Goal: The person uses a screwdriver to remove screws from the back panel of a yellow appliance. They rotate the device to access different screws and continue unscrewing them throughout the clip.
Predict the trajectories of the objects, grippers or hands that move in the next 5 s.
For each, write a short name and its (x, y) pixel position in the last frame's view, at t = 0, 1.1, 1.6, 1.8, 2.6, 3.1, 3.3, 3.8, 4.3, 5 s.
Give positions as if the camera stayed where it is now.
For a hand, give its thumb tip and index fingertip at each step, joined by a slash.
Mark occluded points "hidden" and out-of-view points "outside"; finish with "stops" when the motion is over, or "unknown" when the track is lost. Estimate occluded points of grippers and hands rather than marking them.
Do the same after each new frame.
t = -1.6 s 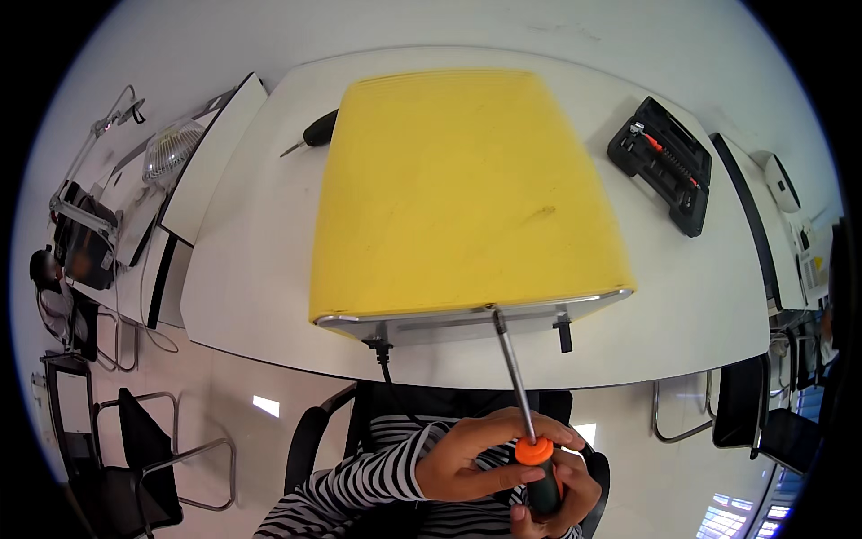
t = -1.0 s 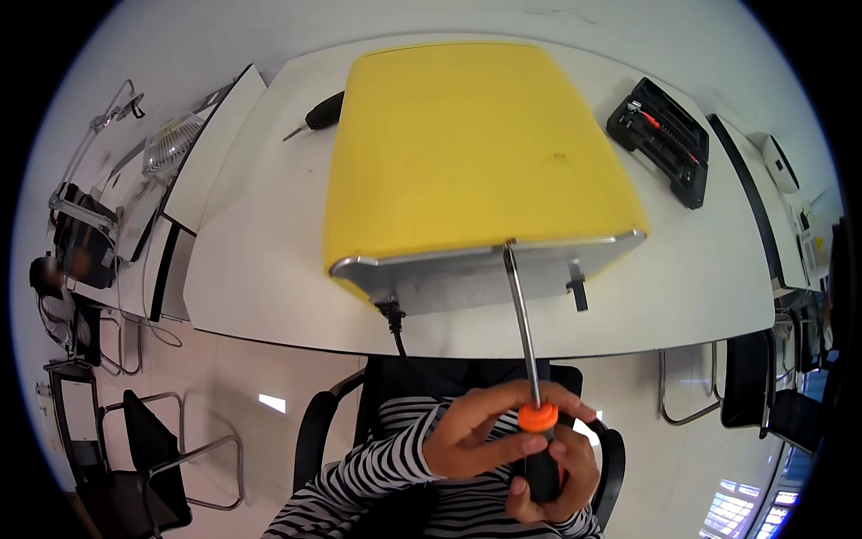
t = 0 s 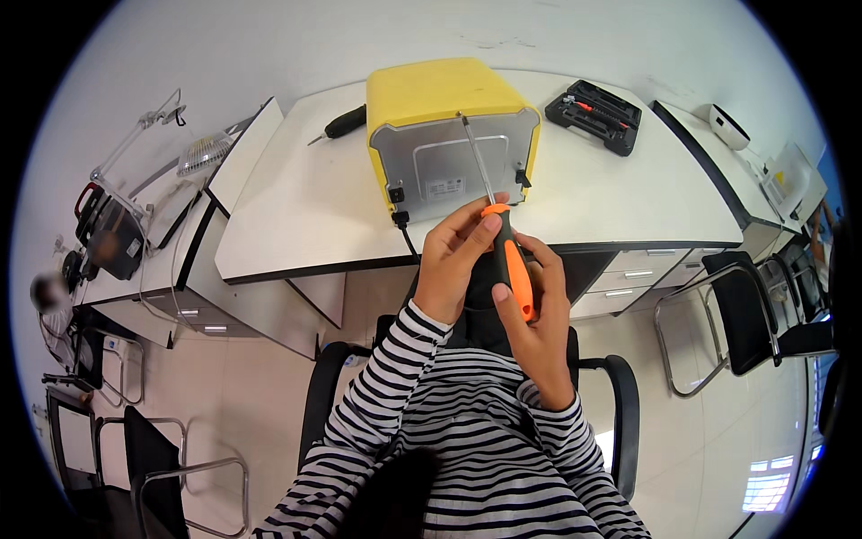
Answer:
orange and black screwdriver: (498, 222) (452, 290) (281, 392) (313, 402) (272, 388) (287, 414) (284, 414) (296, 409) (302, 416) (492, 262)
black office chair with armrests: (469, 384) (469, 384) (478, 402) (477, 396) (455, 383) (443, 392) (424, 403) (442, 403) (463, 399) (459, 320)
left hand: (495, 216)/(502, 199) (465, 294)/(469, 260) (299, 403)/(289, 388) (315, 425)/(315, 398) (294, 402)/(277, 394) (312, 419)/(287, 407) (308, 415)/(284, 406) (323, 411)/(300, 404) (329, 421)/(309, 403) (520, 262)/(543, 225)
right hand: (502, 288)/(525, 239) (490, 345)/(491, 301) (606, 366)/(618, 382) (610, 371)/(623, 386) (578, 370)/(593, 360) (589, 375)/(590, 374) (590, 379)/(591, 369) (609, 361)/(614, 363) (607, 358)/(612, 360) (483, 333)/(495, 266)

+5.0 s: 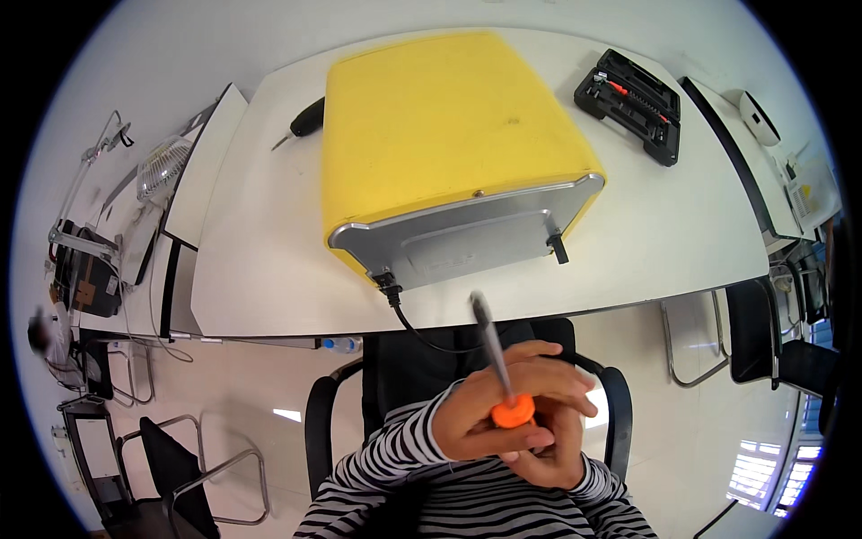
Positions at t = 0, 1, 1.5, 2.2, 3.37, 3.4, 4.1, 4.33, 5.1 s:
orange and black screwdriver: (510, 404) (582, 351) (574, 348) (579, 355) (586, 345) (586, 344) (578, 357) (573, 361) (571, 362)
yellow appliance with grey back panel: (451, 155) (470, 142) (469, 145) stops
left hand: (541, 453)/(581, 381) (421, 248)/(375, 192) (427, 246)/(403, 174) (422, 233)/(415, 188) (465, 307)/(464, 276) (480, 334)/(479, 305) (577, 377)/(591, 345) (566, 380)/(584, 343) (569, 388)/(580, 323)
right hand: (491, 461)/(513, 388) (568, 382)/(597, 339) (560, 385)/(590, 338) (613, 388)/(569, 356) (582, 377)/(607, 349) (581, 379)/(607, 349) (622, 414)/(608, 359) (591, 430)/(605, 370) (592, 463)/(611, 376)

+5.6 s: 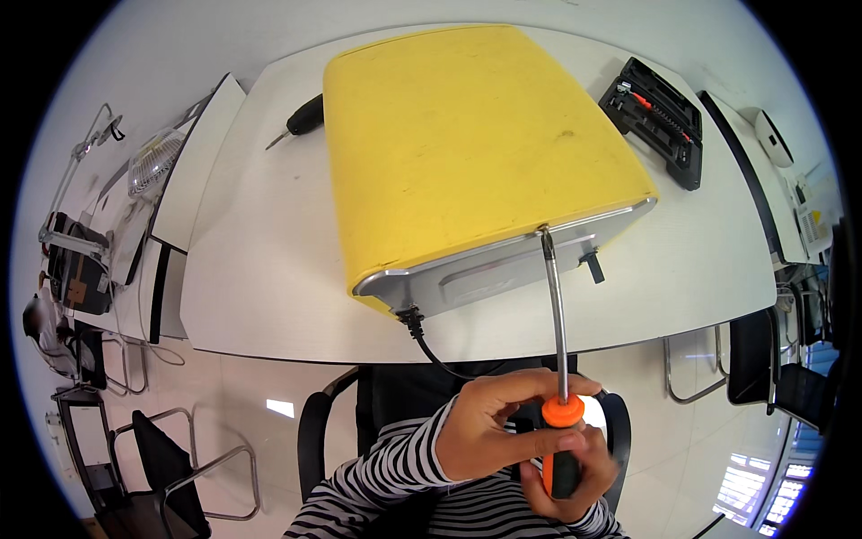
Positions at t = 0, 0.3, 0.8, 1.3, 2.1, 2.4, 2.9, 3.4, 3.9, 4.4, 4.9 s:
orange and black screwdriver: (563, 406) (574, 404) (569, 396) (577, 401) (572, 403) (560, 406) (567, 387) (576, 393) (583, 398) (576, 387) (593, 371)
yellow appliance with grey back panel: (474, 164) (474, 164) (474, 164) (474, 164) (474, 164) (474, 164) (474, 164) (474, 164) (474, 164) (474, 164) (472, 143)
left hand: (568, 446)/(585, 380) (575, 443)/(594, 350) (574, 437)/(584, 386) (579, 439)/(605, 412) (566, 426)/(595, 400) (544, 416)/(589, 403) (575, 426)/(584, 393) (580, 427)/(596, 390) (585, 438)/(606, 404) (567, 421)/(572, 376) (456, 249)/(458, 194)
right hand: (522, 468)/(564, 437) (614, 451)/(550, 455) (535, 449)/(575, 416) (614, 455)/(544, 465) (568, 479)/(543, 418) (548, 487)/(508, 444) (535, 455)/(578, 402) (579, 460)/(560, 422) (551, 502)/(634, 439) (598, 437)/(542, 387) (576, 407)/(616, 360)

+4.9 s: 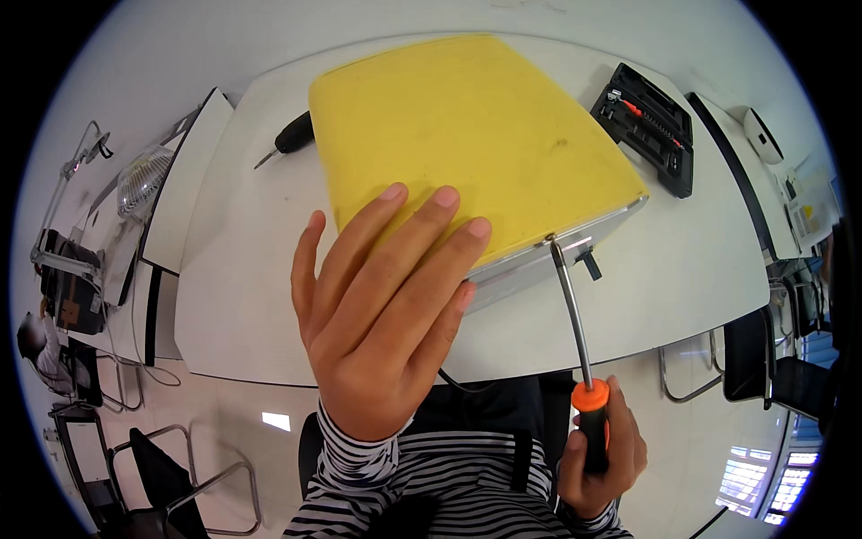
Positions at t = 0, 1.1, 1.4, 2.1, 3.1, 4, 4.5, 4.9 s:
orange and black screwdriver: (589, 391) (609, 467) (608, 420) (591, 446) (552, 408) (566, 380) stops
left hand: (451, 285)/(452, 231) (453, 309)/(456, 252) (462, 331)/(451, 272) (483, 471)/(469, 437) (440, 396)/(534, 332) (562, 424)/(572, 381) stops
right hand: (572, 426)/(611, 379) (656, 376)/(666, 376) (650, 352)/(652, 344) (616, 387)/(637, 382) (558, 439)/(570, 385) (572, 427)/(582, 386) stops

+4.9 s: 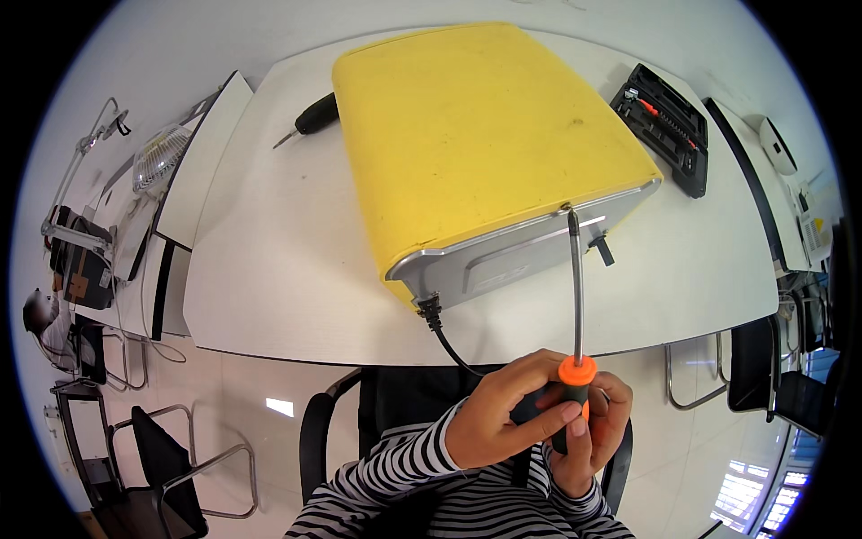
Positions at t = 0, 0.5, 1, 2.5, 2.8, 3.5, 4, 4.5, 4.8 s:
orange and black screwdriver: (578, 367) (570, 365) (572, 369) (601, 382) (597, 383) (607, 376) (599, 375) (605, 369) (605, 367)
left hand: (572, 413)/(583, 368) (567, 411)/(577, 369) (570, 411)/(579, 371) (592, 423)/(619, 390) (598, 424)/(591, 398) (597, 406)/(623, 382) (603, 416)/(597, 386) (601, 407)/(591, 322) (596, 395)/(599, 323)
right hand: (582, 415)/(592, 366) (577, 414)/(587, 367) (572, 415)/(588, 373) (612, 466)/(619, 407) (571, 466)/(621, 429) (624, 474)/(630, 410) (567, 452)/(626, 428) (598, 463)/(632, 398) (596, 443)/(623, 398)

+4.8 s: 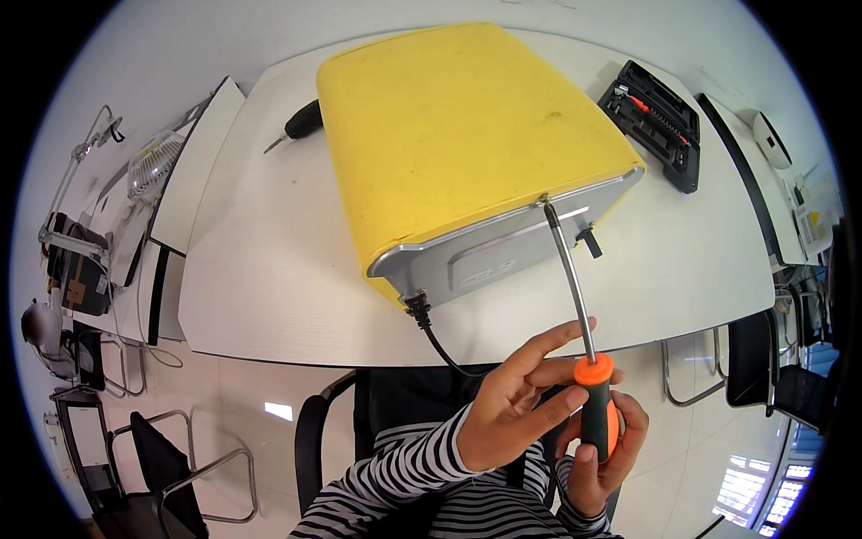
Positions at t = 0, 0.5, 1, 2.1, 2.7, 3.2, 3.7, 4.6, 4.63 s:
orange and black screwdriver: (593, 365) (588, 364) (593, 371) (598, 385) (602, 379) (622, 381) (638, 386) stops
left hand: (582, 394)/(585, 321) (589, 407)/(588, 377) (595, 407)/(610, 370) (580, 421)/(604, 361) (602, 425)/(617, 380) (616, 432)/(629, 380) (625, 443)/(648, 355) (639, 442)/(662, 373) (639, 440)/(660, 375)
right hand: (585, 442)/(613, 396) (561, 420)/(610, 403) (586, 461)/(618, 406) (554, 477)/(625, 446) (597, 478)/(635, 404) (598, 474)/(672, 457) (642, 503)/(701, 474) (639, 506)/(701, 482) (639, 507)/(701, 481)

